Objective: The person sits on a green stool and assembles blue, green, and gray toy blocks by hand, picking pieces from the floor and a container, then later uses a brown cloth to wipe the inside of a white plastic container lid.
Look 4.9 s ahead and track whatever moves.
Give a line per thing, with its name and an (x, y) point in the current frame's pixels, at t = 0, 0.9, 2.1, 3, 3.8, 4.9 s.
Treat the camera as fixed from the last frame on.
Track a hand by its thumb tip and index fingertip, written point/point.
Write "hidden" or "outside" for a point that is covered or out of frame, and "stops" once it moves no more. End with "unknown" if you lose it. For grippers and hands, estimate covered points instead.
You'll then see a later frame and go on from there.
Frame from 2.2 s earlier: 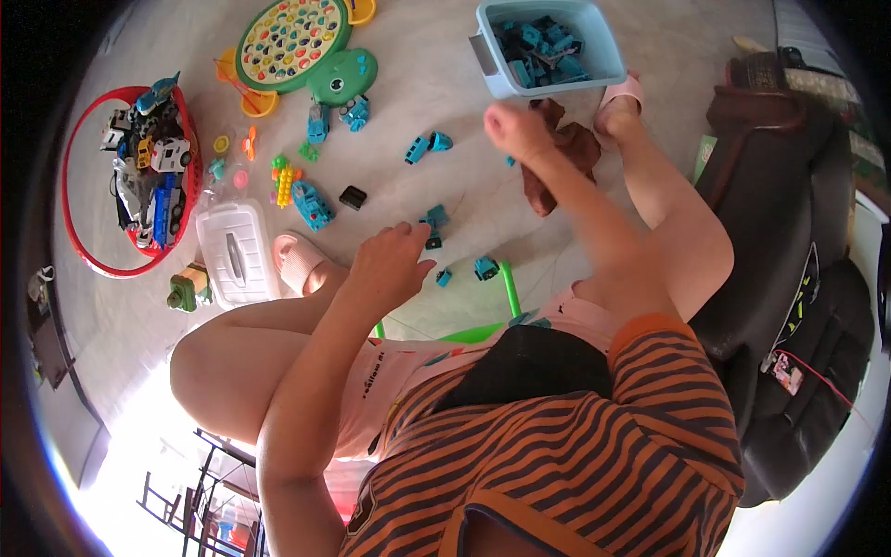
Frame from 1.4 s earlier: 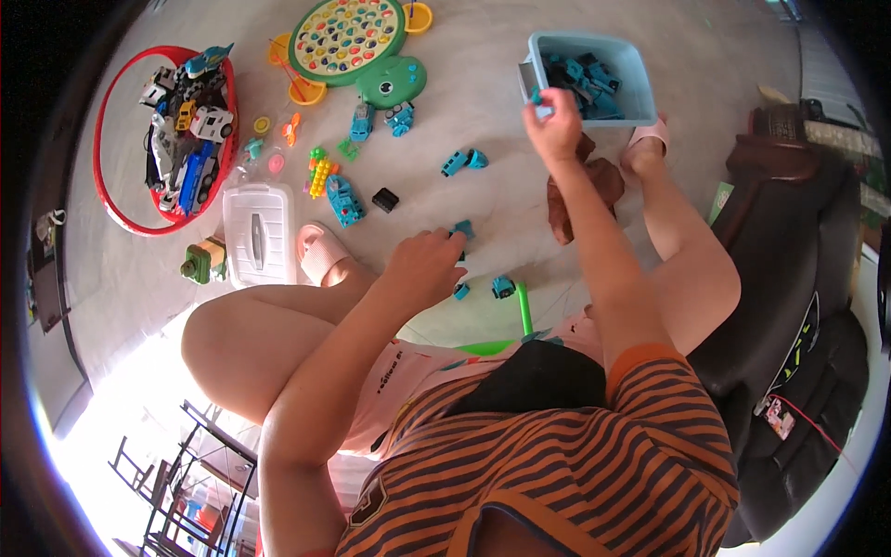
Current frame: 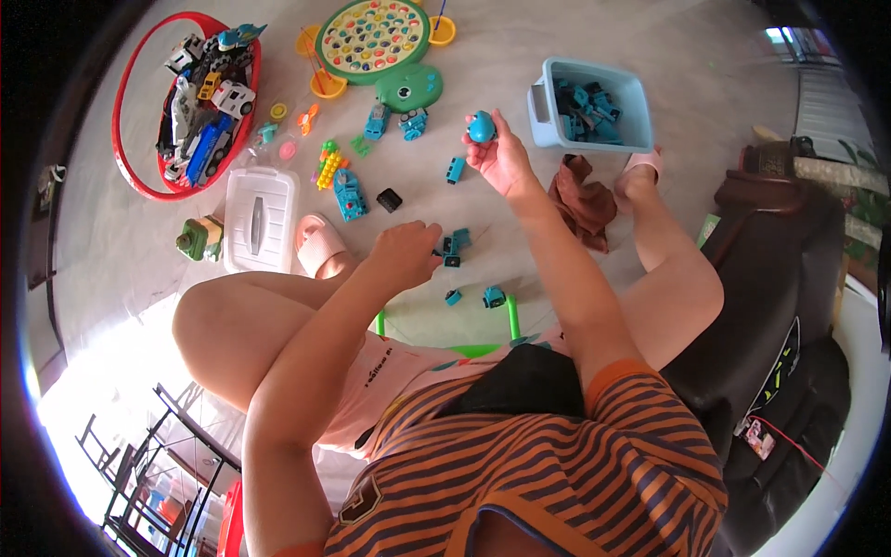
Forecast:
small blue wheeled toy block: (455, 170) (463, 167) (479, 238) stops
blue toy truck section with hinged arm: (414, 124) (414, 124) (414, 124) (414, 124) (426, 144) (449, 159)
left hand: (436, 262)/(430, 242) (444, 270)/(437, 250) (447, 335)/(451, 307) (468, 316)/(470, 289) (456, 299)/(452, 274) (423, 149)/(422, 134)
right hand: (495, 112)/(467, 122) (458, 168)/(464, 139) (416, 214)/(416, 195) (527, 87)/(541, 72) (429, 164)/(433, 132) (485, 138)/(458, 143)

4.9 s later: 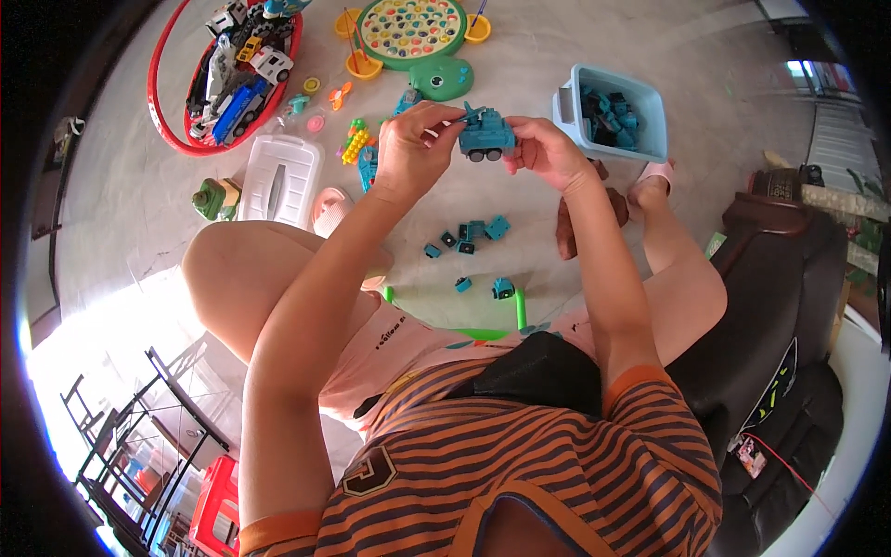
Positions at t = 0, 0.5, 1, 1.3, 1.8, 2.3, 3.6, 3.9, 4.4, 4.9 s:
blue toy truck section with hinged arm: (486, 135) (488, 131) (486, 130) (484, 131) (467, 117) (467, 111) (430, 178) (443, 198) (635, 135) (414, 214)
left hand: (460, 127)/(460, 113) (464, 121)/(464, 121) (461, 119)/(452, 123) (459, 115)/(451, 122) (438, 97)/(437, 110) (464, 117)/(455, 111) (437, 165)/(433, 187) (445, 200)/(441, 223) (530, 321)/(527, 297) (476, 551)/(528, 540)
right hand: (517, 126)/(491, 128) (513, 109)/(492, 112) (507, 101)/(496, 114) (504, 99)/(498, 125) (488, 115)/(485, 107) (473, 133)/(479, 115) (440, 203)/(426, 157) (436, 223)/(424, 186) (649, 123)/(636, 123) (401, 210)/(395, 189)

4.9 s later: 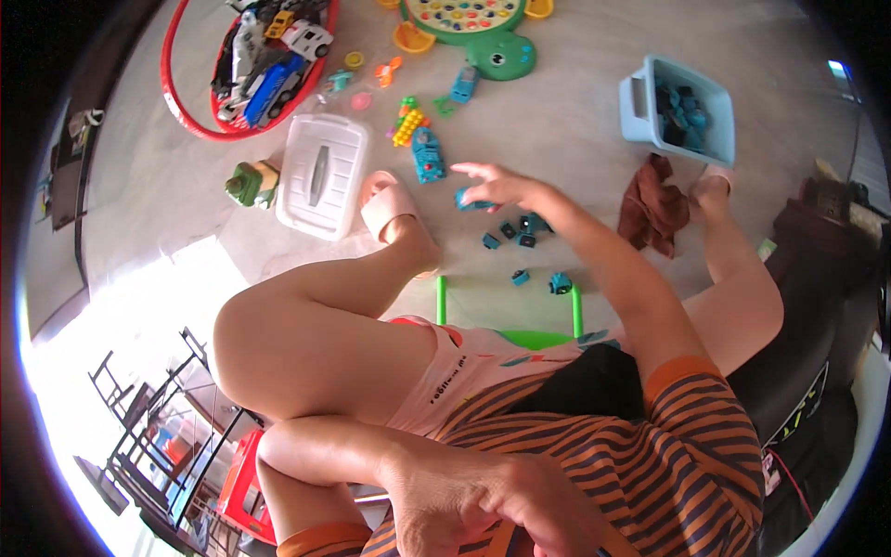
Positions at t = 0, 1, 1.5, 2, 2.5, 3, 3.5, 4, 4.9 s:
blue toy truck section with hinged arm: (472, 199) (604, 314) (696, 189) (681, 190) (672, 174) (676, 201) (684, 168) (670, 179) (686, 167)
blue toy ship bow with red knobs: (427, 156) (535, 248) (541, 141) (533, 138) (537, 140) (548, 152) (566, 145) (553, 160) (588, 166)
left hand: outside (526, 273)/(574, 211) (582, 194)/(548, 125) (575, 194)/(537, 124) (552, 169)/(534, 114) (568, 189)/(552, 126) (580, 194)/(555, 107) (565, 212)/(546, 131) (587, 197)/(555, 133)
right hand: (461, 198)/(452, 172) (582, 312)/(529, 273) (705, 150)/(666, 152) (639, 174)/(639, 153) (618, 154)/(639, 151) (604, 195)/(633, 150) (633, 154)/(641, 127) (605, 174)/(617, 133) (640, 176)/(639, 119)

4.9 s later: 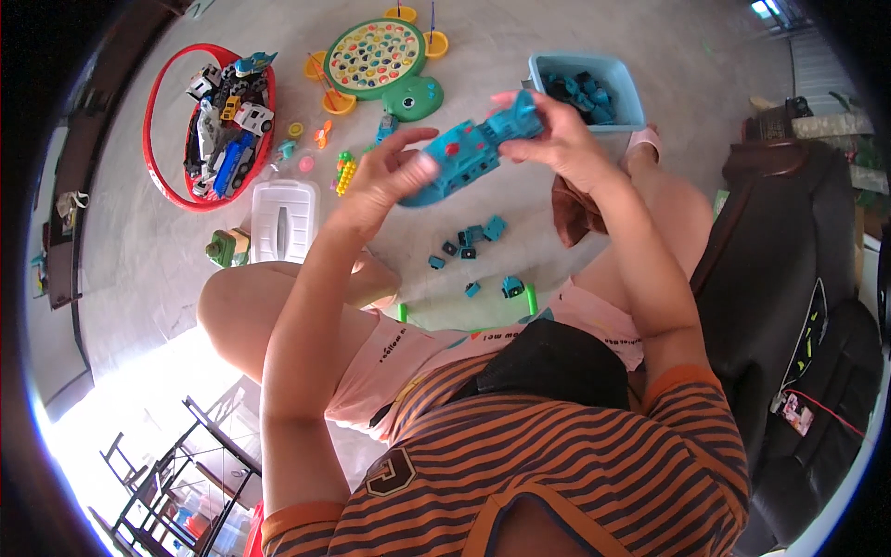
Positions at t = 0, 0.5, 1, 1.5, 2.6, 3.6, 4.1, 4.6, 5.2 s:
blue toy truck section with hinged arm: (515, 121) (527, 128) (517, 151) (612, 119) (609, 80) hidden hidden hidden hidden
blue toy ship bow with red knobs: (454, 159) (449, 126) (452, 126) (588, 98) (585, 82) hidden hidden hidden hidden
blue and gray toy ship section with turret: (387, 128) (387, 128) (387, 128) (387, 128) (387, 128) (374, 131) (438, 161) (462, 122) (495, 132)
left hand: (450, 179)/(433, 145) (375, 120)/(407, 123) (394, 128)/(414, 129) (422, 143)/(432, 150) (453, 229)/(445, 211) (479, 274)/(488, 259) (473, 266)/(476, 254) (485, 212)/(477, 193) (463, 166)/(462, 133)
right hand: (501, 151)/(492, 108) (534, 149)/(518, 112) (523, 170)/(505, 155) (593, 124)/(597, 125) (553, 113)/(556, 109) (395, 165)/(381, 136) (457, 185)/(451, 165) (504, 124)/(474, 111) (499, 174)/(506, 92)

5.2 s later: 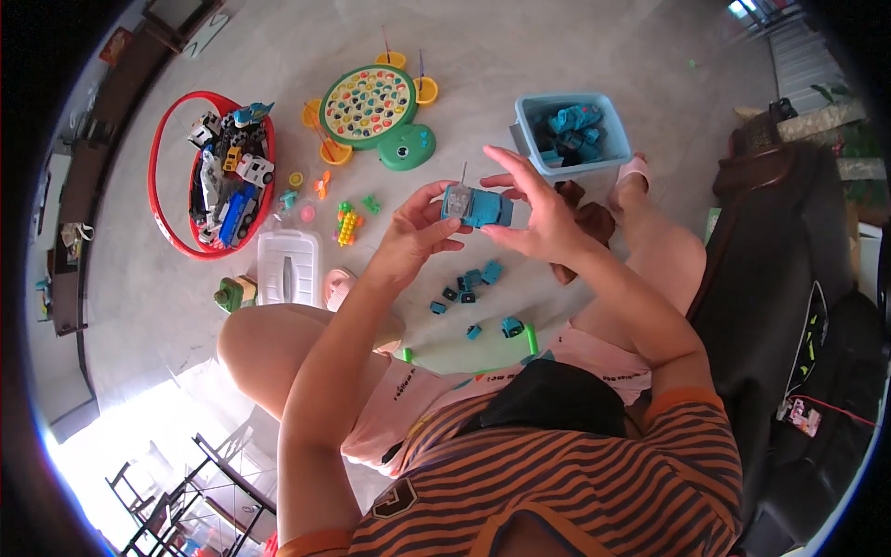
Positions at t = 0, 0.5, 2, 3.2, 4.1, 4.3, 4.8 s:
blue and gray toy ship section with turret: (477, 207) (476, 197) (487, 223) (493, 213) (493, 213) (492, 211) (581, 136)
left hand: (456, 221)/(454, 187) (442, 207)/(465, 213) (471, 244)/(460, 207) (473, 241)/(464, 192) (464, 216)/(463, 189) (475, 229)/(466, 218) (443, 197)/(435, 182)
right hand: (489, 228)/(492, 148) (497, 212)/(490, 202) (495, 249)/(490, 210) (497, 236)/(501, 193) (499, 235)/(498, 191) (498, 234)/(500, 192) (576, 148)/(587, 144)

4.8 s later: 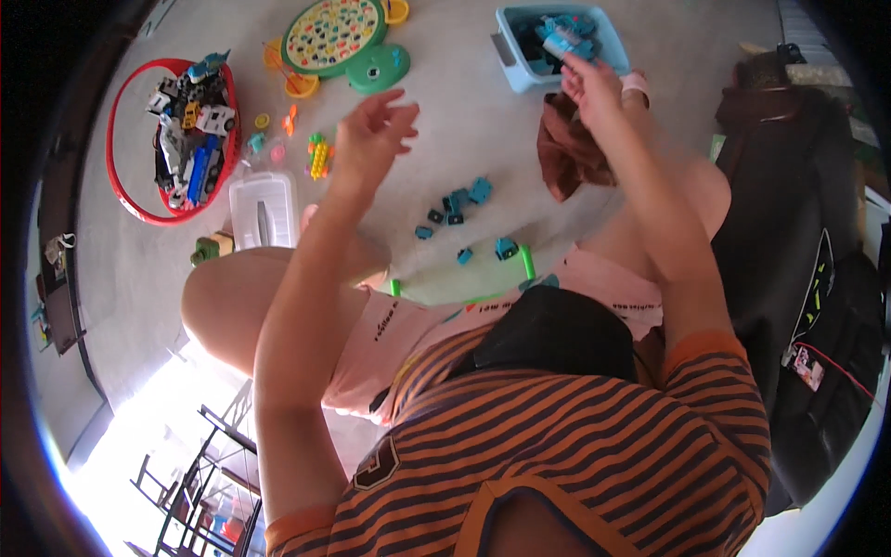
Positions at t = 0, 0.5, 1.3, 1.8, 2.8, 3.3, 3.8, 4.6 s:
small green plastic frame piece: (342, 133) (342, 133) (342, 133) (342, 133) (467, 55) (535, 40) (500, 43) (400, 137)
left hand: (411, 110)/(402, 96) (468, 220)/(465, 190) (453, 323)/(442, 299) (458, 321)/(451, 282) (448, 286)/(452, 256) (425, 253)/(415, 236) (424, 244)/(416, 221) (401, 139)/(411, 131)
right hand: (563, 57)/(575, 55) (507, 67)/(508, 66) (333, 173)/(312, 155) (374, 152)/(351, 141) (481, 67)/(477, 60) (540, 51)/(538, 50) (516, 47)/(506, 53) (438, 142)/(427, 129)

